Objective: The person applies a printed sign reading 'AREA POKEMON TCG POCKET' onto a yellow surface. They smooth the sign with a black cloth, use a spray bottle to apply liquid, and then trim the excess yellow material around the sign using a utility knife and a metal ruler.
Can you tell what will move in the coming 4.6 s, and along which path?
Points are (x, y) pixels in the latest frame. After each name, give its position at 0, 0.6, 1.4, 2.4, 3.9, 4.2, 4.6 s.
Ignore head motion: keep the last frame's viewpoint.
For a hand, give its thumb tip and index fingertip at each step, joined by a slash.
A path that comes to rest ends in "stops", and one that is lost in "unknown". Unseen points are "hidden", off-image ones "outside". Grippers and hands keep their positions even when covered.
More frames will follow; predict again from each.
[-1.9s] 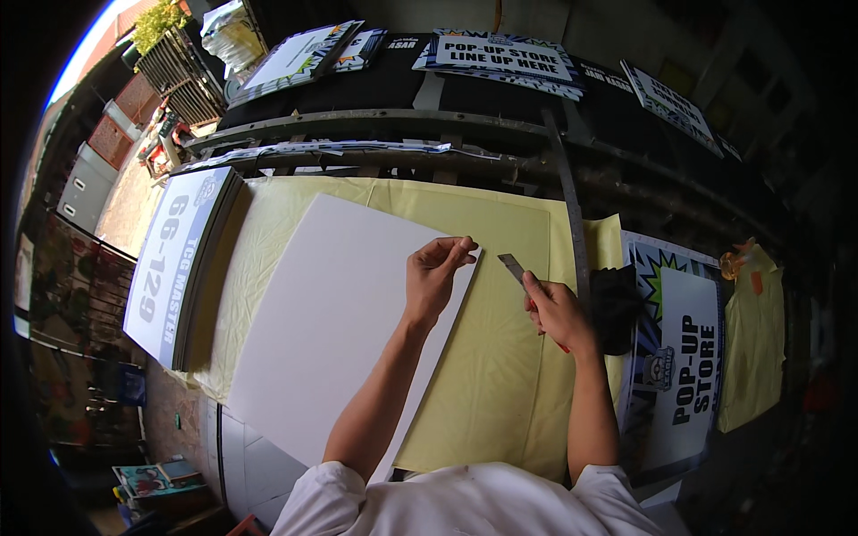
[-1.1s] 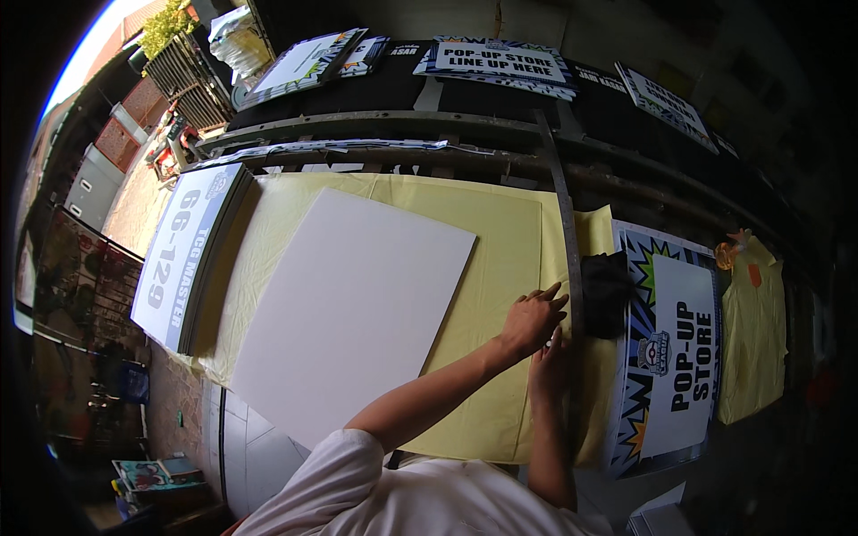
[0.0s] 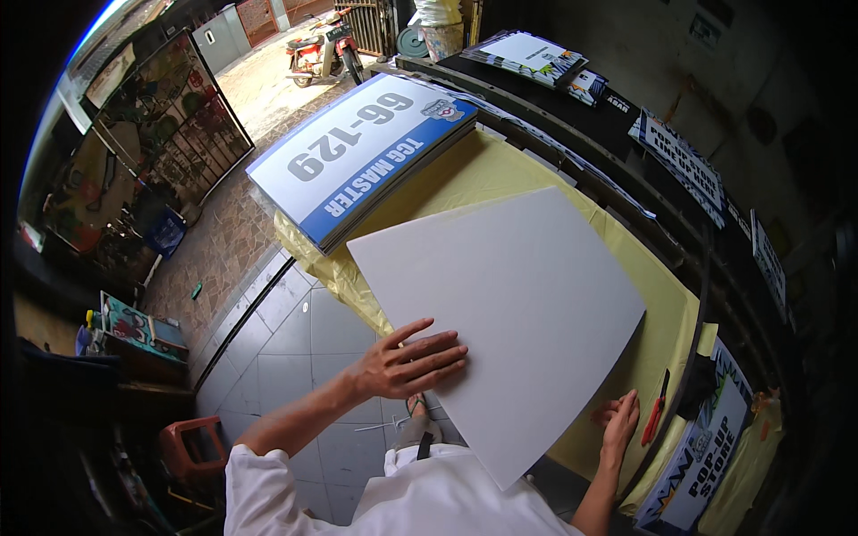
Area Pokémon TCG Pocket sign board: (509, 315) (577, 188) (521, 309) (510, 309) stops
black cloth: (696, 386) (696, 386) (696, 386) (690, 381) (719, 370) (575, 284) (626, 402)
left hand: (441, 375)/(462, 365) outside/(393, 7) (439, 225)/(432, 212) unknown
right hand: (637, 390)/(619, 400) (670, 400)/(677, 386) (588, 403)/(603, 408) (714, 379)/(720, 370) (794, 337)/(793, 287) (570, 406)/(585, 387) (681, 402)/(663, 390)

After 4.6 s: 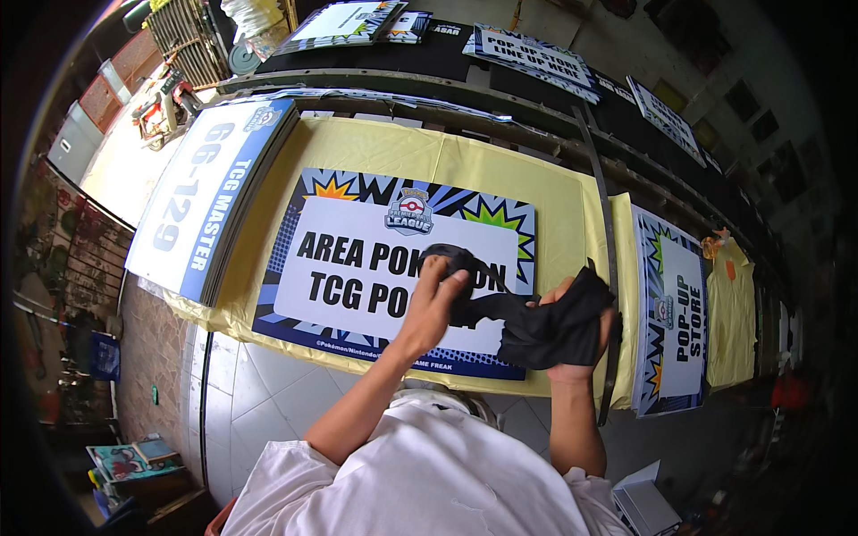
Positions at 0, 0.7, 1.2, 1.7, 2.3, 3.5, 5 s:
black cloth: (536, 322) (519, 260) (460, 292) (451, 293) (464, 274) (513, 240) (281, 294)
left hand: (461, 278)/(461, 264) (482, 204)/(506, 201) (427, 288)/(418, 291) (353, 271)/(328, 246) (354, 275)/(329, 249) unknown
right hand: (599, 299)/(569, 295) (478, 333)/(489, 311) (459, 348)/(486, 299) (448, 307)/(450, 279) (439, 321)/(436, 310) (512, 236)/(515, 214) (307, 294)/(285, 277)

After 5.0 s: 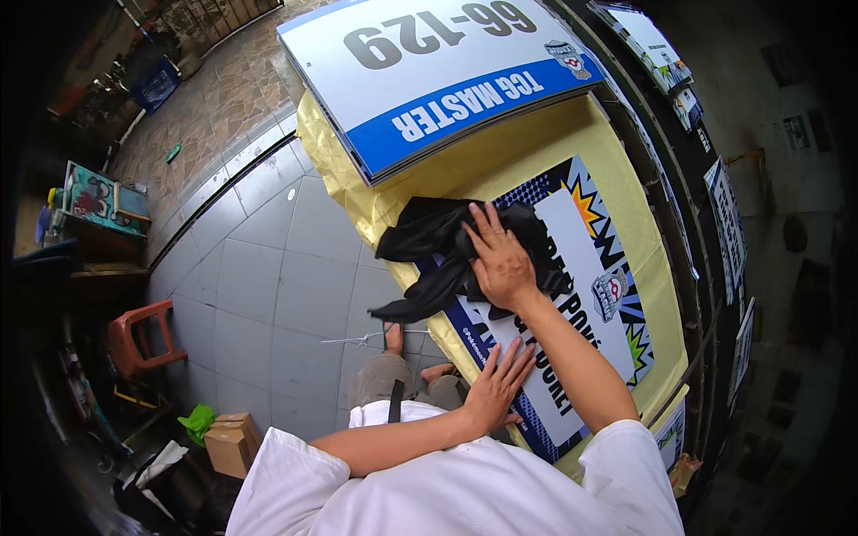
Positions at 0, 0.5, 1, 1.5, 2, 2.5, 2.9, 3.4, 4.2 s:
black cloth: (463, 248) (551, 297) (570, 377) (605, 487) (581, 442) (583, 453) stops
orange spray bottle: (684, 472) (684, 472) (684, 472) (684, 472) (684, 472) (684, 472) (690, 464) (692, 474) (697, 493)
left hand: (515, 421)/(530, 361) (517, 419)/(530, 363) (498, 410)/(511, 350) (501, 369)/(510, 339) (499, 372)/(504, 360) (566, 400)/(581, 390) (569, 396)/(585, 374) (575, 405)/(584, 378) (594, 404)/(598, 375)
right hand: (473, 262)/(467, 225) (559, 296)/(570, 268) (567, 386)/(578, 367) (625, 494)/(620, 482) (595, 436)/(601, 432) (656, 455)/(658, 453) (686, 452)/(684, 453) (683, 417)/(684, 418) (676, 463)/(684, 455)

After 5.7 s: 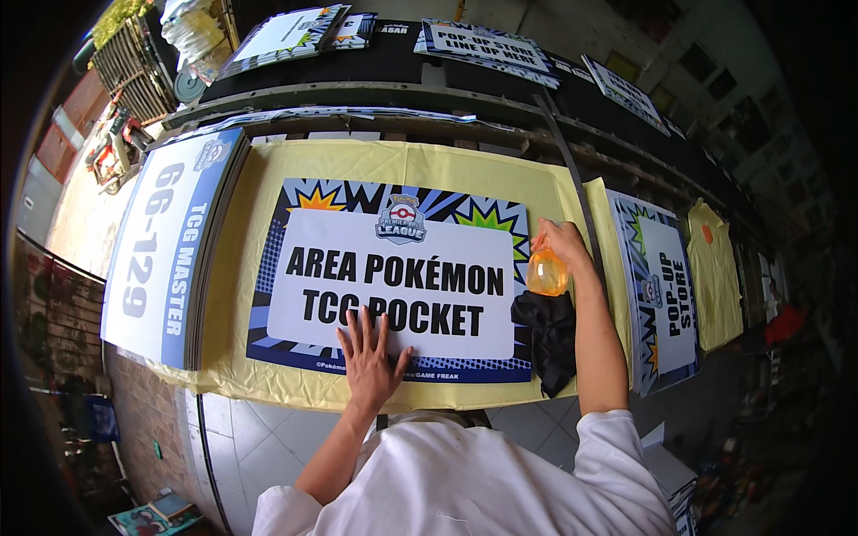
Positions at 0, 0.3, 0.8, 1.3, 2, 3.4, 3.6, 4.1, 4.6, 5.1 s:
orange spray bottle: (547, 265) (544, 249) (542, 322) (529, 400) (424, 367) (477, 258) (555, 271) (666, 259) (670, 255) (670, 250)
left hand: (409, 349)/(382, 316) (410, 349)/(383, 314) (413, 348)/(385, 315) (370, 346)/(337, 318) (366, 381)/(352, 361) (367, 379)/(356, 363) (359, 373)/(349, 358) (338, 347)/(328, 336) (343, 362)/(329, 352) (429, 358)/(424, 336)
right hand: (540, 219)/(538, 240) (532, 201)/(533, 220) (517, 273)/(510, 266) (498, 364)/(491, 349) (377, 333)/(373, 320) (464, 199)/(458, 185) (565, 231)/(565, 213) (680, 237)/(684, 228) (682, 238)/(702, 245) (558, 338)/(561, 324)

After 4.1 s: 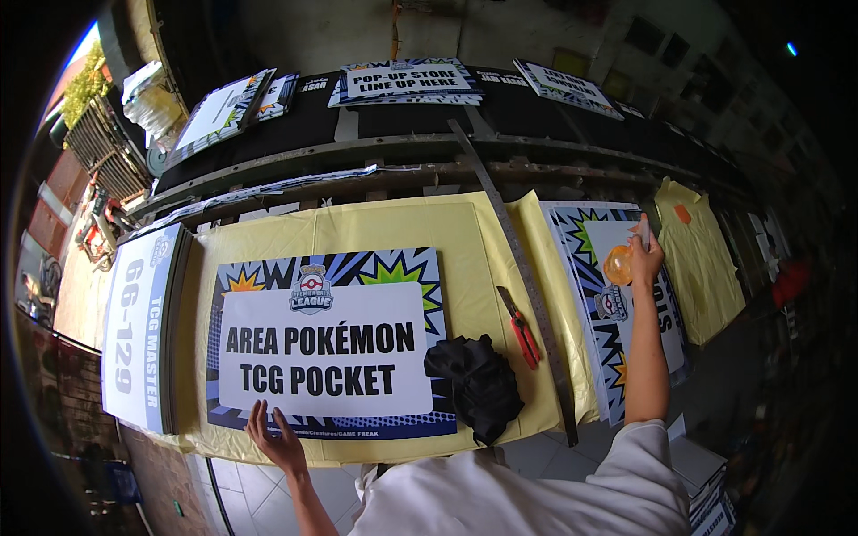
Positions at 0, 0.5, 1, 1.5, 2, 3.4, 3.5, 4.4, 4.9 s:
black cloth: (477, 383) (477, 383) (475, 382) (325, 363) (365, 337) (414, 256) (406, 277) (450, 219) (443, 266)
left hand: (275, 412)/(265, 403) (279, 424)/(265, 417) (353, 417)/(339, 399) (335, 399)/(294, 383) (346, 399)/(304, 381) unknown
right hand: (636, 232)/(640, 220) (643, 229)/(670, 231) (493, 380)/(491, 366) (335, 391)/(318, 365) (377, 329)/(376, 306) (411, 267)/(421, 246) (408, 283)/(419, 262) (449, 225)/(450, 207) (442, 269)/(442, 252)

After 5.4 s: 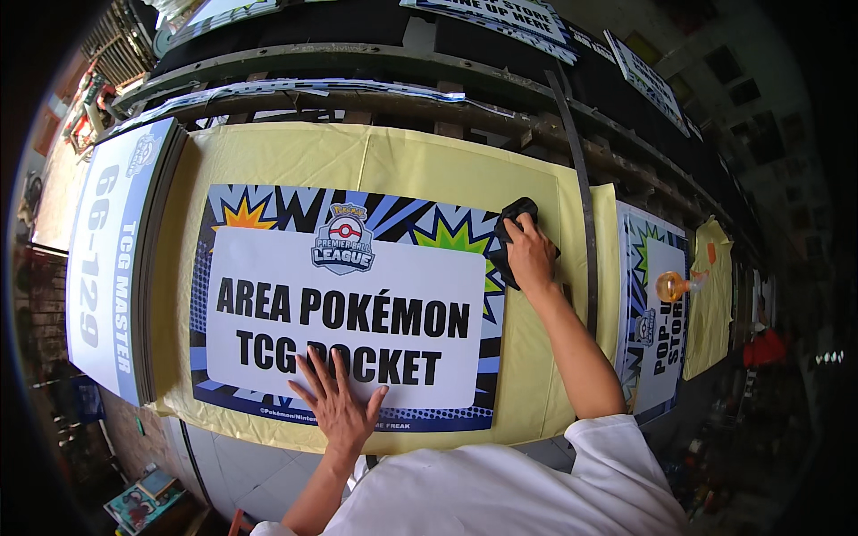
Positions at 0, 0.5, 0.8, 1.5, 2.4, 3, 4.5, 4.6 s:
black cloth: (517, 241) (515, 246) (517, 257) (512, 245) (440, 230) (272, 205) (211, 341) (218, 356)
right hand: (513, 245)/(508, 225) (511, 242)/(507, 225) (510, 246)/(506, 230) (492, 243)/(500, 223) (420, 234)/(429, 204) (251, 232)/(243, 201) (217, 364)/(197, 343) (223, 384)/(201, 366)

